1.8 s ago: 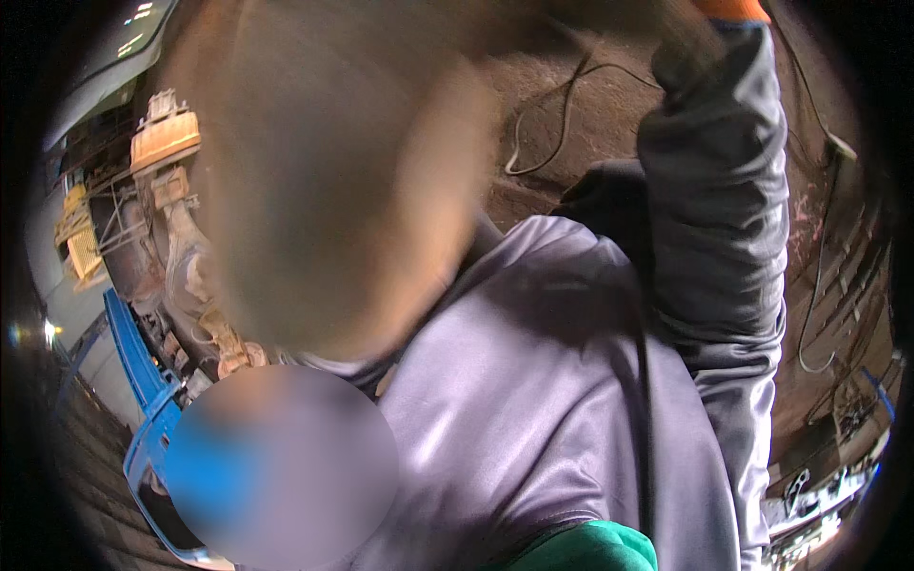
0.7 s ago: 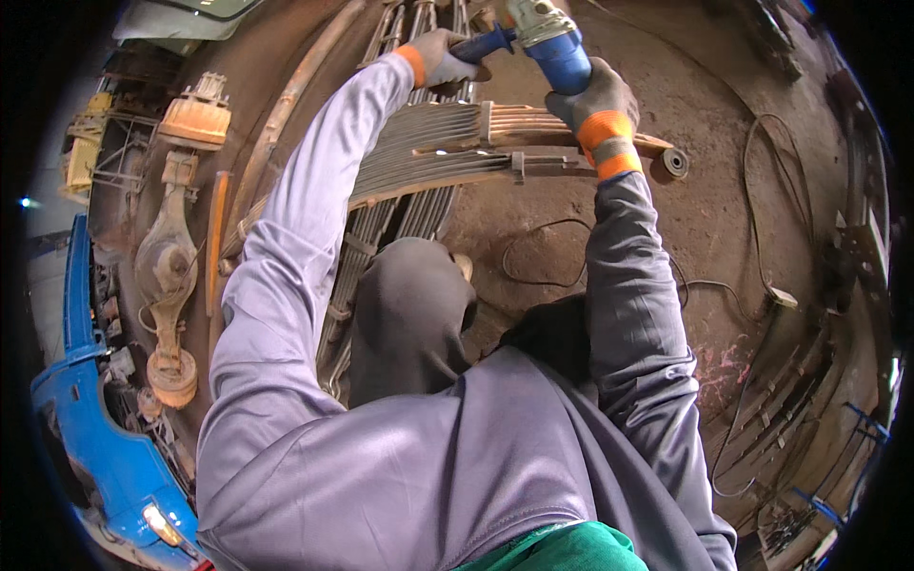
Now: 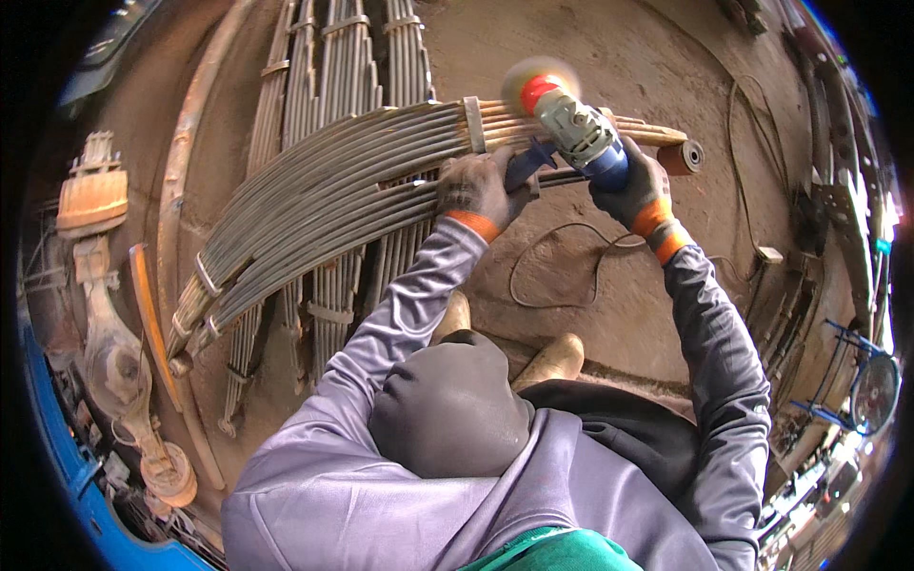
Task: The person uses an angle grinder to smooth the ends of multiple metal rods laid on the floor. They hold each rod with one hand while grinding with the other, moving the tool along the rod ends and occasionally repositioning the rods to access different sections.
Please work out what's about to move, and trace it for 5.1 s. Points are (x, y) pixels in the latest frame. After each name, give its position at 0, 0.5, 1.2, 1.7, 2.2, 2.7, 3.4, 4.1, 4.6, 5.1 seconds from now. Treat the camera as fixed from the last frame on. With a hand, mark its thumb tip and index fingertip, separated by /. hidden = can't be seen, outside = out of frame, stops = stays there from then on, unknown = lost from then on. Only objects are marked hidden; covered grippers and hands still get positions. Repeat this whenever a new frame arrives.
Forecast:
blue and silver angle grinder: (578, 131) (564, 126) (502, 109) (549, 115) (589, 110) (607, 108) (609, 113) (584, 124) (544, 116) (540, 122)
left hand: (531, 178)/(508, 162) (515, 173)/(492, 156) (470, 161)/(445, 150) (517, 165)/(495, 143) (548, 164)/(526, 144) (550, 151)/(539, 131) (549, 156)/(538, 135) (540, 173)/(515, 151) (511, 175)/(473, 150) (495, 166)/(478, 150)
right hand: (595, 184)/(607, 144) (586, 179)/(597, 138) (544, 171)/(550, 114) (582, 169)/(592, 123) (608, 166)/(612, 128) (617, 165)/(624, 131) (616, 169)/(624, 130) (600, 175)/(606, 135) (571, 173)/(573, 120) (576, 181)/(580, 136)

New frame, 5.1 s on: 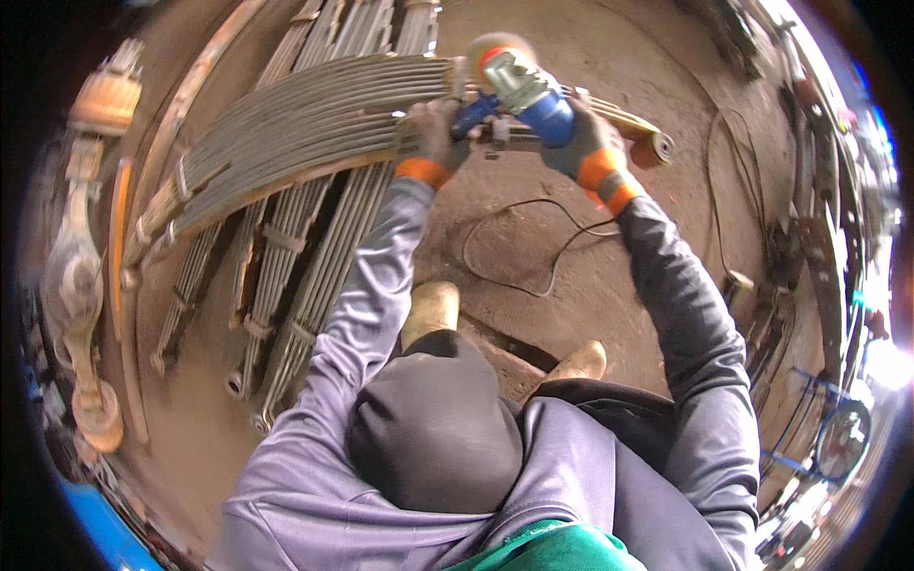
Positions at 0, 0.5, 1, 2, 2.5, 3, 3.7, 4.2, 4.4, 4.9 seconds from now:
blue and silver angle grinder: (524, 93) (529, 112) (507, 109) (474, 104) (518, 78) (499, 66) (545, 94) (569, 75) (572, 75) (572, 67)
left hand: (477, 126)/(464, 110) (448, 103)/(455, 94) (447, 87)/(448, 71) (410, 96)/(407, 77) (461, 34)/(468, 24) (438, 44)/(443, 28) (488, 123)/(480, 100) (537, 121)/(520, 110) (532, 114)/(511, 107) (515, 99)/(504, 87)
right hand: (549, 149)/(560, 112) (510, 173)/(529, 160) (471, 165)/(489, 151) (446, 168)/(452, 147) (474, 120)/(482, 117) (471, 121)/(482, 117) (552, 150)/(572, 122) (604, 128)/(602, 97) (592, 127)/(594, 99) (578, 124)/(589, 92)

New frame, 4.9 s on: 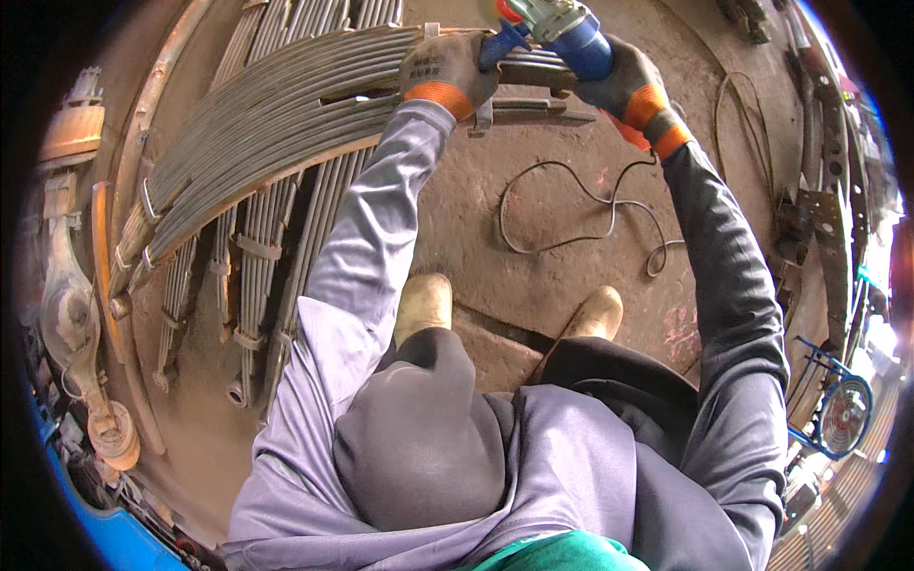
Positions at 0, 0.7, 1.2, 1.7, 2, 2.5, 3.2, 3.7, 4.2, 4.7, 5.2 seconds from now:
blue and silver angle grinder: (560, 24) (585, 44) (524, 35) (503, 27) (532, 28) (499, 12) (547, 24) (508, 24) (501, 29) (566, 79) (525, 50)
left hand: (496, 64)/(482, 52) (508, 74)/(508, 57) (454, 74)/(438, 65) (458, 76)/(432, 63) (473, 71)/(448, 58) (457, 63)/(434, 48) (480, 61)/(466, 44) (438, 62)/(423, 47) (446, 81)/(425, 69) (501, 113)/(487, 90) (419, 65)/(422, 49)
right hand: (572, 89)/(582, 51) (592, 110)/(597, 74) (542, 95)/(551, 59) (534, 94)/(546, 59) (547, 95)/(557, 61) (529, 77)/(540, 49) (554, 75)/(560, 49) (526, 72)/(537, 44) (513, 103)/(535, 63) (599, 147)/(614, 115) (542, 123)/(548, 126)

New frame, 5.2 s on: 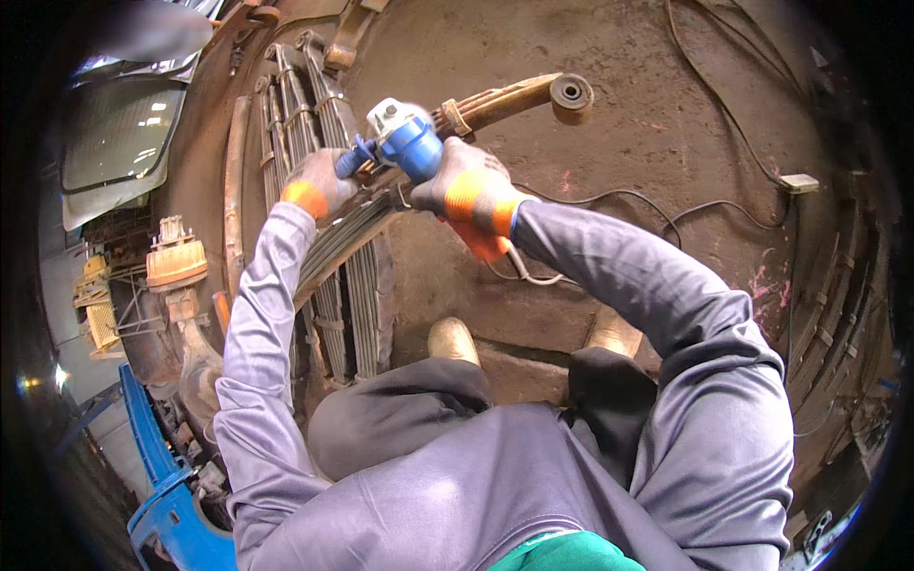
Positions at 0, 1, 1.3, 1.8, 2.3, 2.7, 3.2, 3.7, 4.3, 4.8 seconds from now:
blue and silver angle grinder: (406, 137) (407, 114) (416, 91) (414, 150) (432, 163) (445, 140) (402, 139) (398, 129) (384, 128) (394, 136)
left hand: (352, 189)/(354, 173) (354, 163)/(342, 154) (359, 134)/(337, 127) (357, 190)/(350, 178) (405, 218)/(386, 201) (433, 204)/(415, 188) (417, 193)/(405, 190) (420, 187)/(403, 186) (405, 182)/(391, 188) (416, 184)/(400, 185)
right hand: (423, 198)/(444, 189) (420, 170)/(433, 165) (413, 140)/(429, 135) (434, 213)/(449, 187) (474, 208)/(473, 174) (493, 176)/(486, 140) (446, 158)/(445, 130) (431, 152)/(430, 127) (420, 141)/(419, 119) (428, 154)/(425, 129)

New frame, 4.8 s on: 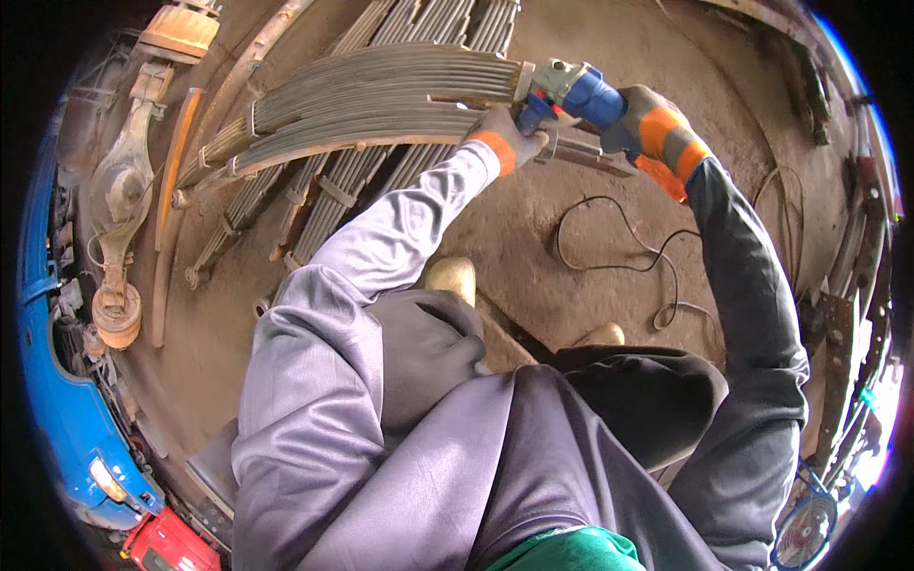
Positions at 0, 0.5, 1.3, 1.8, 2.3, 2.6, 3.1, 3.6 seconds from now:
blue and silver angle grinder: (576, 90) (579, 91) (684, 86) (576, 64) (555, 72) (559, 77) (570, 86) (609, 94)
left hand: (543, 134)/(521, 120) (533, 125)/(513, 117) (607, 50)/(599, 26) (520, 93)/(506, 80) (504, 89)/(497, 80) (509, 86)/(509, 74) (511, 92)/(511, 77) (524, 79)/(530, 64)
right hand: (610, 137)/(611, 114) (603, 137)/(607, 113) (650, 113)/(654, 111) (597, 118)/(606, 109) (572, 133)/(594, 108) (552, 136)/(589, 109) (546, 138)/(582, 124) (587, 147)/(596, 143)

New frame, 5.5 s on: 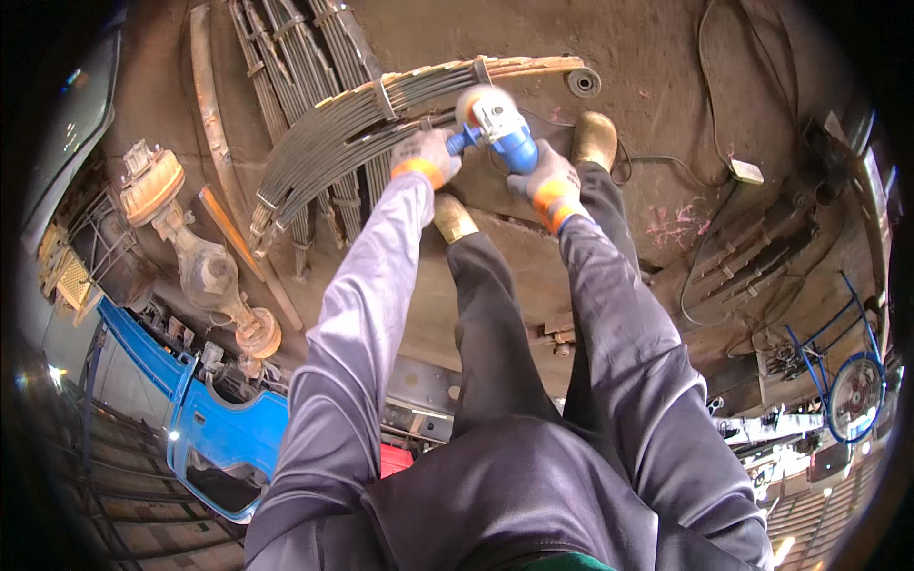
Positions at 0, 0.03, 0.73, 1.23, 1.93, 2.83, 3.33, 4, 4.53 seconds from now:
blue and silver angle grinder: (501, 127) (502, 133) (476, 63) (487, 107) (497, 93) (497, 70) (524, 71) (526, 79) (532, 74)
left hand: (455, 157)/(452, 146) (455, 159)/(453, 147) (428, 101)/(419, 87) (449, 139)/(439, 128) (442, 102)/(435, 90) (436, 83)/(438, 71) (464, 89)/(462, 74) (464, 101)/(465, 89) (477, 103)/(475, 89)
right hand: (512, 181)/(531, 155) (512, 182)/(531, 156) (489, 113)/(508, 99) (504, 162)/(519, 138) (481, 141)/(495, 127) (465, 105)/(492, 90) (507, 100)/(530, 81) (511, 101)/(533, 83) (522, 99)/(542, 79)

